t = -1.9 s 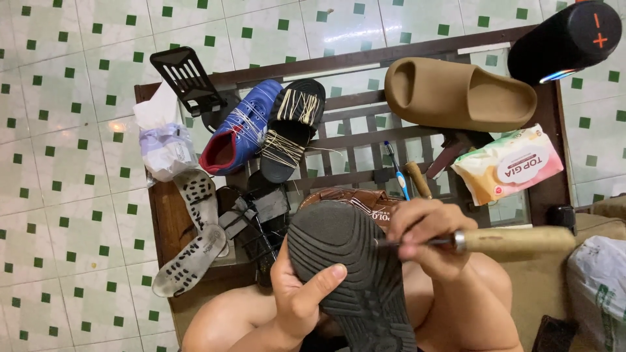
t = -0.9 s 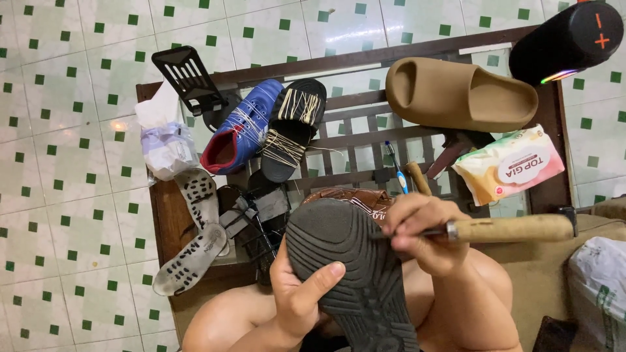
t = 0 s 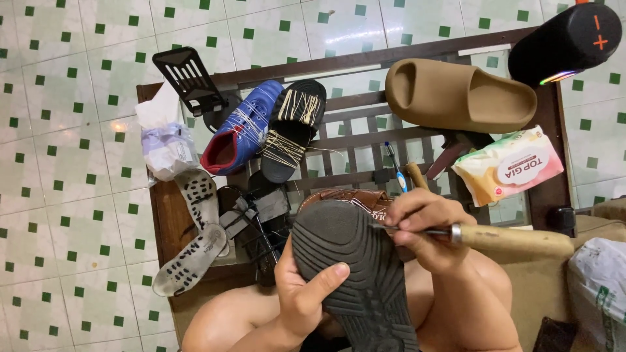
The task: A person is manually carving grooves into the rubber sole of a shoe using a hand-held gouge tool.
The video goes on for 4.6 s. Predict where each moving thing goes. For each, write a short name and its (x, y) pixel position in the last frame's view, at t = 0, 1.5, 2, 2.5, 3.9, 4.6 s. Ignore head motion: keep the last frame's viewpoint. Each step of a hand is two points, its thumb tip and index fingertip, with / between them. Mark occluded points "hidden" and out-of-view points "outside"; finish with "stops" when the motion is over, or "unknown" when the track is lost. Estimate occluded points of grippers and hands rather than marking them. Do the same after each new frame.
wooden-handled gouge: (473, 236) (471, 238) (475, 235) (476, 246) (480, 236) (474, 251)
right hand: (397, 239)/(407, 231) (390, 239)/(401, 232) (393, 241)/(406, 233) (400, 263)/(411, 258) (400, 235)/(413, 226) (386, 261)/(405, 252)

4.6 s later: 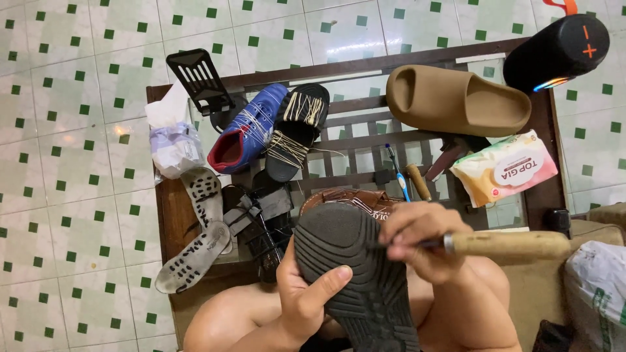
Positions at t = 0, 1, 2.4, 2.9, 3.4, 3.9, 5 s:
wooden-handled gouge: (469, 244) (479, 234) (475, 259) (482, 256) (479, 258) (485, 260) (480, 258)
left hand: (341, 274)/(332, 233) (345, 276)/(336, 237) (348, 278)/(339, 240) stops
right hand: (387, 256)/(405, 246) (401, 231)/(417, 224) (399, 241)/(415, 239) (409, 254)/(421, 248) (406, 247)/(418, 241) (411, 258)/(421, 248) (408, 251)/(417, 245)

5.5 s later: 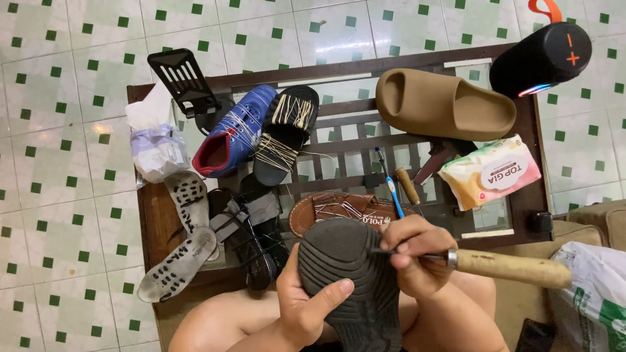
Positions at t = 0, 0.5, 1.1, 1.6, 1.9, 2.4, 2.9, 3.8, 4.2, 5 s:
sandal with black grooved rubber sole: (359, 289) (358, 288) (348, 274) (332, 257) stops
wooden-handled gouge: (471, 262) (471, 262) (431, 296) (408, 303) (401, 307) (400, 309) (394, 315) (400, 306) (408, 298) (395, 306)
left hand: (341, 287)/(334, 249) (340, 285)/(332, 245) (335, 275)/(319, 238) (324, 272)/(301, 236) (327, 275)/(302, 240) (327, 275)/(302, 239) (326, 274)/(301, 238) (328, 272)/(304, 237) (328, 271)/(305, 236) (327, 273)/(305, 243)
right hand: (396, 259)/(406, 253) (396, 263)/(406, 256) (362, 268)/(384, 273) (355, 268)/(370, 268) (349, 272)/(361, 277) (349, 275)/(359, 277) (344, 276)/(355, 283) (347, 269)/(364, 272) (348, 267)/(365, 269) (339, 275)/(352, 278)

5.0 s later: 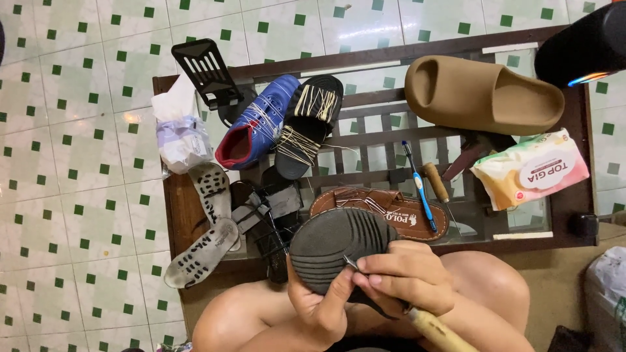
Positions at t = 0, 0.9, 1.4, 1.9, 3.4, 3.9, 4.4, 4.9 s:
sandal with black grooved rubber sole: (352, 259) (346, 260) (347, 259) (356, 264) (367, 281) stops
wooden-handled gouge: (419, 317) (432, 307) (424, 312) (463, 298) (481, 290) (479, 272) (495, 270) (497, 265)
left hand: (346, 275)/(323, 243) (327, 279)/(309, 228) (327, 282)/(306, 231) (325, 279)/(313, 228) (335, 281)/(339, 237) (335, 281)/(342, 239) stops
right hand: (359, 279)/(373, 283) (368, 261)/(385, 272) (363, 274)/(373, 280) (396, 263)/(408, 259) (398, 273)/(417, 268) (406, 253)/(421, 247) (419, 270)/(427, 264) (425, 268)/(430, 262)

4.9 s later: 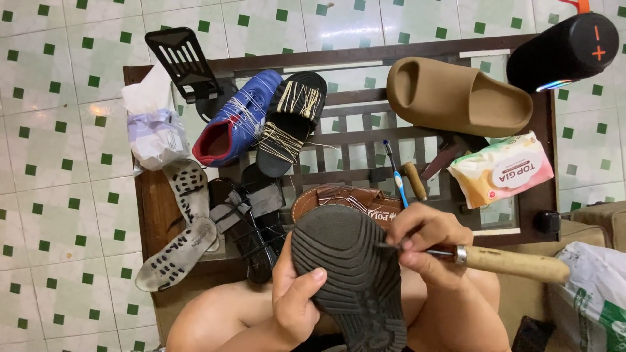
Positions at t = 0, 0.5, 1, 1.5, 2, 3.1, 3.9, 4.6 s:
sandal with black grooved rubber sole: (352, 278) (353, 277) (350, 276) (346, 271) (346, 273) (346, 273) (342, 268) (341, 266)
wooden-handled gouge: (472, 257) (469, 256) (470, 261) (453, 282) (457, 274) (459, 280) (457, 283) (448, 287)
left hand: (318, 275)/(327, 236) (319, 275)/(327, 233) (315, 274)/(322, 233) (312, 272)/(314, 225) (313, 275)/(315, 227) (313, 275)/(311, 224) (314, 272)/(307, 224) (311, 275)/(306, 228)
right hand: (406, 261)/(411, 256) (403, 261)/(408, 254) (402, 263)/(409, 256) (376, 271)/(395, 267) (386, 263)/(403, 259) (384, 276)/(399, 269) (383, 272)/(403, 269) (373, 270)/(387, 274)

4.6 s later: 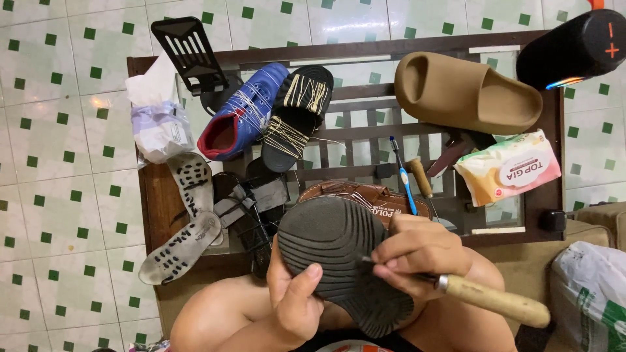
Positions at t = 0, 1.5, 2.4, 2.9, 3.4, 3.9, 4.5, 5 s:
sandal with black grooved rubber sole: (345, 264) (344, 263) (351, 216) stops
wooden-handled gouge: (455, 286) (444, 292) (425, 280) (411, 297) (416, 288) (409, 299) (406, 311) (424, 278)
left hand: (315, 272)/(310, 225) (313, 270)/(307, 219) (325, 265)/(301, 227) (327, 274)/(314, 242) (331, 279)/(312, 243) (333, 279)/(311, 242) (332, 282)/(310, 246) (332, 282)/(307, 246)
right hand: (378, 269)/(393, 273) (368, 271)/(381, 274) (358, 256)/(377, 254) (348, 263)/(365, 270) (352, 251)/(373, 257) (347, 264)/(367, 270) (346, 272)/(365, 280) (366, 242)/(386, 246)

